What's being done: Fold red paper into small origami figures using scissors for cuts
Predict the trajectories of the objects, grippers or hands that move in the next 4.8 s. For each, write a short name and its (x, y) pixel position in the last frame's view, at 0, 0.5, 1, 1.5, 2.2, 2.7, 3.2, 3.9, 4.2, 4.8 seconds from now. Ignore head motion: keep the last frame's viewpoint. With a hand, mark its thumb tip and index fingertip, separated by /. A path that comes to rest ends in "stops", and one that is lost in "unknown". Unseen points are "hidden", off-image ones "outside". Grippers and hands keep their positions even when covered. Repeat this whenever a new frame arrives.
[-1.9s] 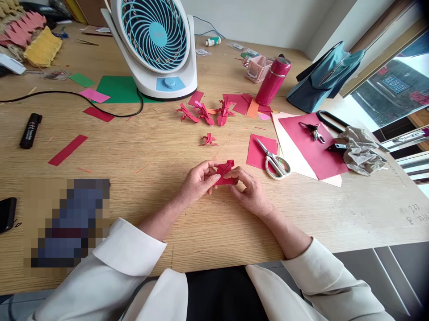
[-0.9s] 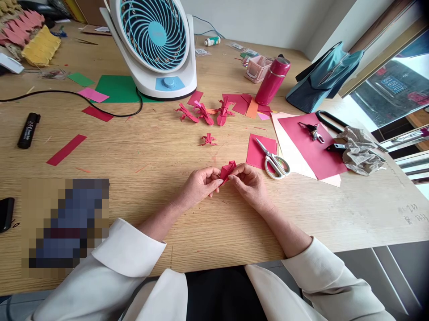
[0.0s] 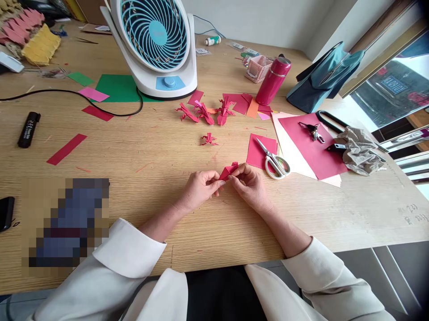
partly folded red origami paper: (228, 171) (226, 168) (232, 168) (230, 169) (229, 170) (228, 169) (221, 174) stops
right hand: (228, 176)/(234, 179) (231, 175)/(238, 168) (232, 173)/(235, 177) (231, 173)/(236, 178) (230, 174)/(235, 179) (225, 179)/(228, 183) (223, 186)/(232, 190) (223, 182)/(228, 189) (226, 179)/(230, 191) (227, 178)/(229, 184)

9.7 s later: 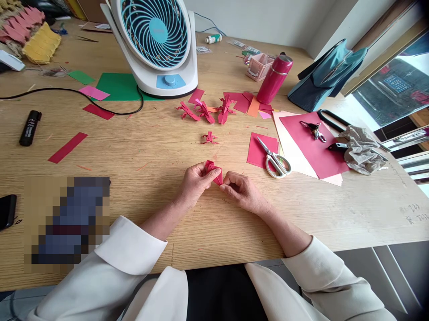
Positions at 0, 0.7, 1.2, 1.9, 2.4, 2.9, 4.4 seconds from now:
left hand: (222, 169)/(215, 176) (223, 169)/(214, 176) (228, 178)/(220, 181) (228, 176)/(219, 181) (228, 177)/(218, 183) (228, 176)/(217, 182) (223, 174)/(219, 177)
right hand: (219, 186)/(228, 192) (223, 186)/(227, 189) (223, 183)/(229, 187) (222, 180)/(227, 185) (222, 180)/(227, 184) stops

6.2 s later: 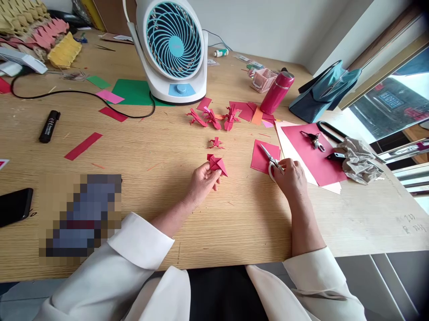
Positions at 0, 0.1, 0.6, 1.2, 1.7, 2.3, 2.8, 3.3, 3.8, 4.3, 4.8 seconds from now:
partly folded red origami paper: (217, 165) (216, 164) (218, 164) (214, 162) (210, 157) (208, 156) stops
white-handled scissors: (271, 161) (272, 162) (266, 162) (249, 172) (245, 181) (239, 190) stops
left hand: (223, 171)/(219, 173) (223, 171)/(219, 171) (224, 171)/(220, 171) (220, 166)/(218, 167) (216, 160)/(214, 162) stops
right hand: (276, 168)/(279, 165) (274, 168)/(279, 166) (265, 166)/(269, 165) (246, 176)/(243, 179) (240, 190)/(240, 191) (236, 199)/(238, 202) stops

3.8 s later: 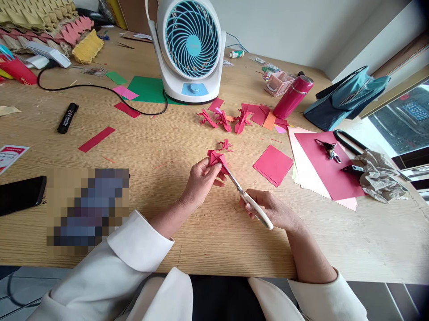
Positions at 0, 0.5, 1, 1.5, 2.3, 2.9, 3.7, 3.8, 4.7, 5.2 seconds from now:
partly folded red origami paper: (217, 160) (216, 160) (215, 159) (216, 158) (219, 160) (220, 160) (220, 161) (220, 161) (210, 155) (225, 165)
white-handled scissors: (246, 197) (245, 196) (245, 195) (246, 195) (246, 195) (246, 195) (246, 194) (246, 194) (272, 174) (286, 172)
left hand: (226, 164)/(223, 167) (225, 164)/(223, 166) (224, 163)/(222, 167) (224, 162)/(222, 167) (221, 164)/(222, 171) (222, 164)/(222, 171) (222, 164)/(221, 169) (223, 164)/(222, 170) (215, 160)/(213, 162) (228, 173)/(221, 175)
right hand: (241, 205)/(242, 209) (241, 204)/(242, 208) (241, 203)/(244, 209) (241, 202)/(246, 209) (240, 201)/(244, 208) (241, 201)/(245, 208) (240, 200)/(245, 208) (240, 200)/(246, 208) (269, 180)/(272, 185) (281, 173)/(280, 173)

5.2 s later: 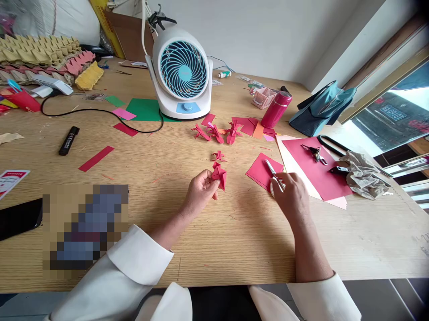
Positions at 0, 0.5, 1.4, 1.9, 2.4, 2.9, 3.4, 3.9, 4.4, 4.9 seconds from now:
partly folded red origami paper: (219, 175) (231, 187) (230, 184) (230, 185) (230, 185) (228, 185) (230, 186) (229, 191) stops
white-handled scissors: (276, 177) (281, 184) stops
left hand: (222, 182)/(216, 184) (230, 193)/(229, 195) (229, 187)/(226, 190) (227, 190)/(228, 182) (224, 192)/(230, 183) (222, 190)/(228, 178) (230, 190)/(230, 182) (225, 191)/(229, 185) (234, 192)/(229, 183) (233, 194)/(234, 184)
right hand: (272, 179)/(272, 178) (236, 188)/(239, 190) (236, 191)/(235, 185) (234, 195)/(233, 194) (233, 195)/(234, 196) (236, 195)/(230, 190) (236, 195)/(228, 189) (238, 199)/(233, 196) (241, 196)/(241, 198) (236, 207)/(233, 207)

